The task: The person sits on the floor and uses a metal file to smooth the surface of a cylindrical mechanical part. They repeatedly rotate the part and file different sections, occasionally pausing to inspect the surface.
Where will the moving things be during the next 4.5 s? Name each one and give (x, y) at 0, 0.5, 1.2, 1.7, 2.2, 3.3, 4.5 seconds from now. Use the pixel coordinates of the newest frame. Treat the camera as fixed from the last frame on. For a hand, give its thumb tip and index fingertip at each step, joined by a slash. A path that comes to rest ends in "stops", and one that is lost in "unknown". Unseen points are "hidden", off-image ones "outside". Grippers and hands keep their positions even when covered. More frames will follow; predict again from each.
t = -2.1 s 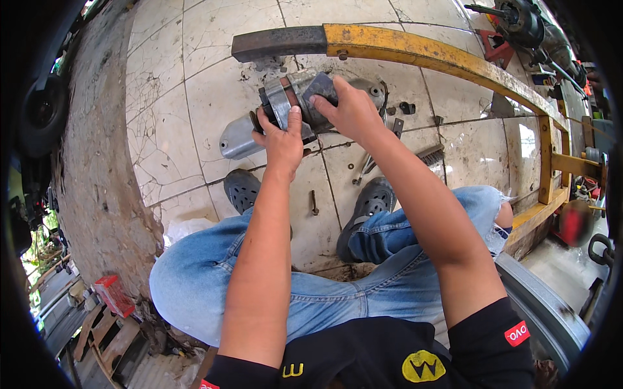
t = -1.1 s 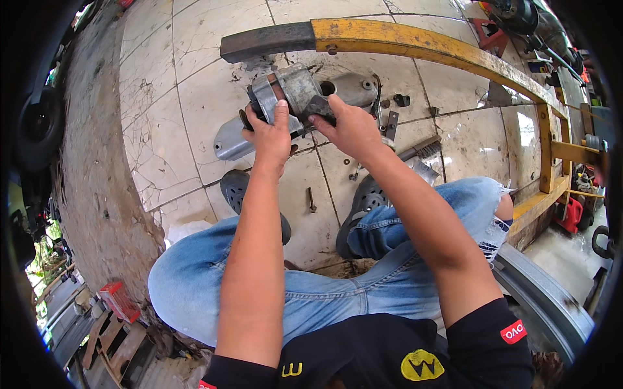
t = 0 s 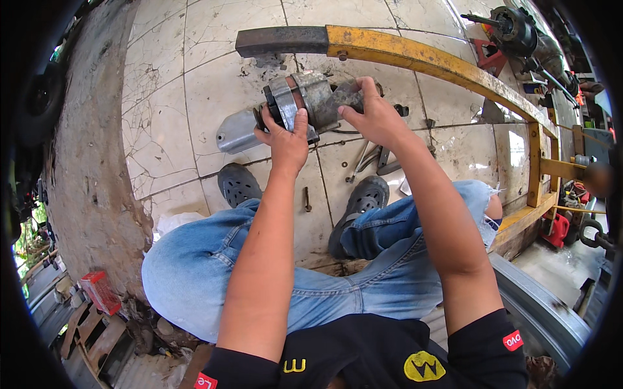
metal alternator with pulley: hidden (302, 103) (302, 102) (302, 100) (301, 100) (303, 103) (313, 109)
dark strip of sandpaper: (346, 97) (336, 104) (341, 94) (340, 92) (335, 94) (349, 125) (341, 154)
right hand: (340, 113)/(357, 85) (341, 118)/(342, 87) (331, 111)/(335, 96) (329, 108)/(334, 94) (328, 107)/(334, 93) (332, 97)/(332, 106) (329, 122)/(323, 134)

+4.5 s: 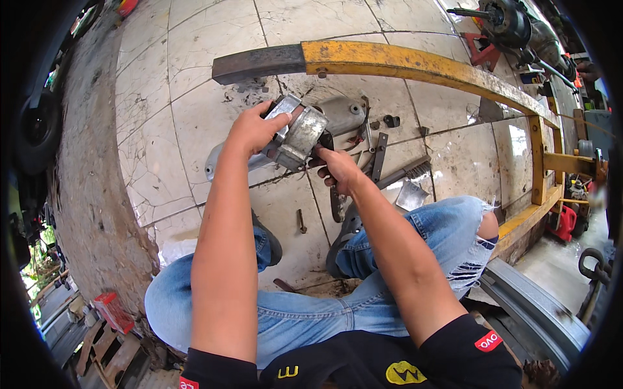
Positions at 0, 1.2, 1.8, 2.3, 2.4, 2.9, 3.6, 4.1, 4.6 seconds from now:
metal alternator with pulley: (298, 132) (294, 125) (291, 127) (298, 147) (301, 155) (308, 165) (311, 166) (316, 159) (316, 163)
dark strip of sandpaper: (331, 175) (343, 161) (337, 177) (338, 199) (342, 211) (347, 220) (352, 160) (327, 183) (329, 184)
long silver valve cover: (284, 138) (284, 138) (283, 141) (292, 162) (295, 168) (293, 184) stops
left hand: (289, 119)/(269, 109) (293, 123)/(273, 102) (259, 161)/(246, 126) (263, 186)/(262, 155) (269, 196)/(265, 162) (284, 139)/(266, 128) (306, 140)/(286, 134) (309, 136)/(286, 128) (306, 140)/(283, 133)
right hand: (316, 144)/(311, 156) (320, 131)/(325, 131) (313, 124)/(322, 138) (323, 146)/(328, 159) (326, 155)/(331, 167) (326, 164)/(329, 173) (343, 168)/(353, 155) (331, 195)/(332, 175) (334, 193)/(333, 179)

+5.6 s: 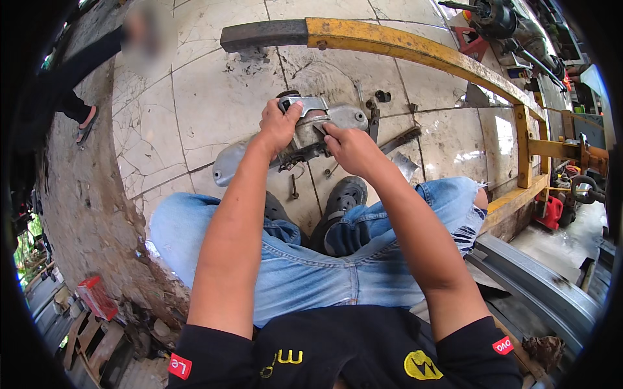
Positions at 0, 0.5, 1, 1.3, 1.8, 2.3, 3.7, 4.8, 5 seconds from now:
dark strip of sandpaper: (321, 129) (321, 132) (324, 137) (326, 134) (324, 127) (322, 132) (320, 136) (327, 125) (341, 136)
right hand: (329, 142)/(326, 129) (329, 143)/(327, 133) (330, 144)/(329, 134) (333, 140)/(332, 134) (330, 140)/(329, 131) (331, 142)/(328, 132) (327, 143)/(328, 137) (334, 133)/(334, 123) (345, 140)/(343, 131)

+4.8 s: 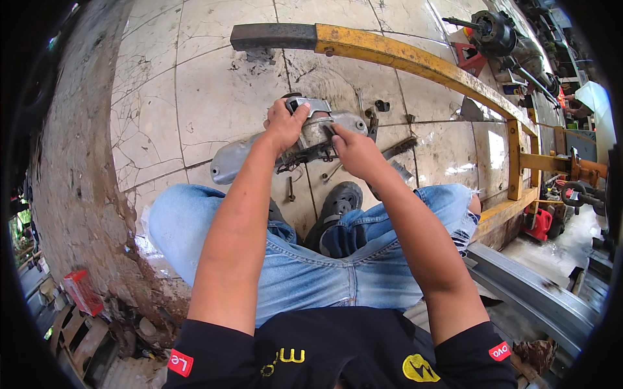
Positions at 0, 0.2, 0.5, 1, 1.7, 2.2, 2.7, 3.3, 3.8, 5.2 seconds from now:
dark strip of sandpaper: (329, 129) (342, 141) (328, 142) (327, 141) (326, 138) (326, 138) (329, 140) (328, 139) (327, 126) (327, 134)
right hand: (336, 137)/(336, 128) (346, 145)/(344, 136) (343, 160)/(334, 142) (350, 163)/(333, 143) (346, 164)/(335, 142) (348, 163)/(337, 145) (352, 165)/(336, 139) (355, 163)/(336, 140) (350, 147)/(337, 129) (338, 144)/(332, 134)

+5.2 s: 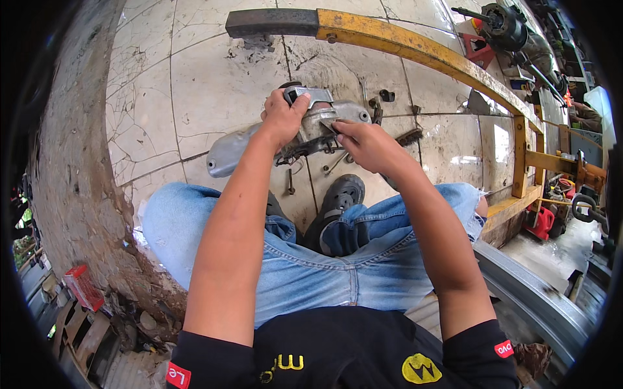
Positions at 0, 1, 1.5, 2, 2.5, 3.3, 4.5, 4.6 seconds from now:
dark strip of sandpaper: (329, 126) (330, 124) (329, 122) (328, 120) (338, 130) (377, 151) hidden hidden
thin metal file: hidden hidden hidden hidden hidden (345, 157) (352, 164) (362, 157)
left hand: (307, 95)/(284, 91) (300, 93)/(281, 92) (304, 94)/(282, 92) (305, 95)/(281, 93) (299, 91)/(281, 92) (294, 93)/(280, 95) (297, 98)/(289, 92) (295, 99)/(287, 93)
right hand: (341, 137)/(335, 126) (337, 132)/(331, 123) (340, 132)/(334, 126) (340, 133)/(335, 128) (342, 140)/(336, 123) (374, 129)/(365, 114) (350, 158)/(354, 161) (357, 149)/(359, 152)

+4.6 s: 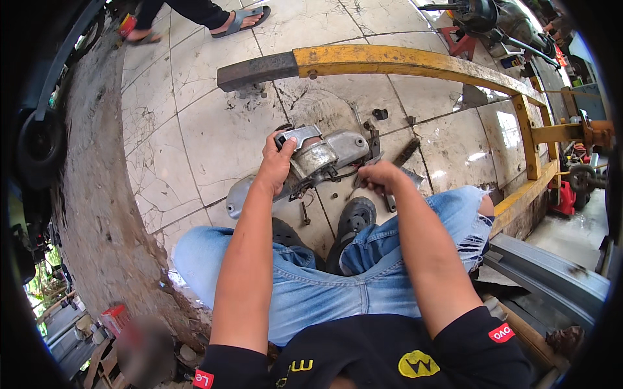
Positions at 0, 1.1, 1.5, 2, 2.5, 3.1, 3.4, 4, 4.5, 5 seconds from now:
thin metal file: (364, 178) (370, 136) (363, 134) (375, 128) (362, 145) (354, 146) (352, 151) (355, 147) (359, 128) (357, 154)
right hand: (360, 172)/(362, 174) (357, 133)/(354, 135) (350, 132)/(345, 135) (364, 124)/(360, 126) (354, 146)/(352, 143) (346, 146)/(342, 142) (347, 151)/(344, 145) (348, 149)/(344, 142) (345, 131)/(346, 131) (341, 153)/(340, 154)

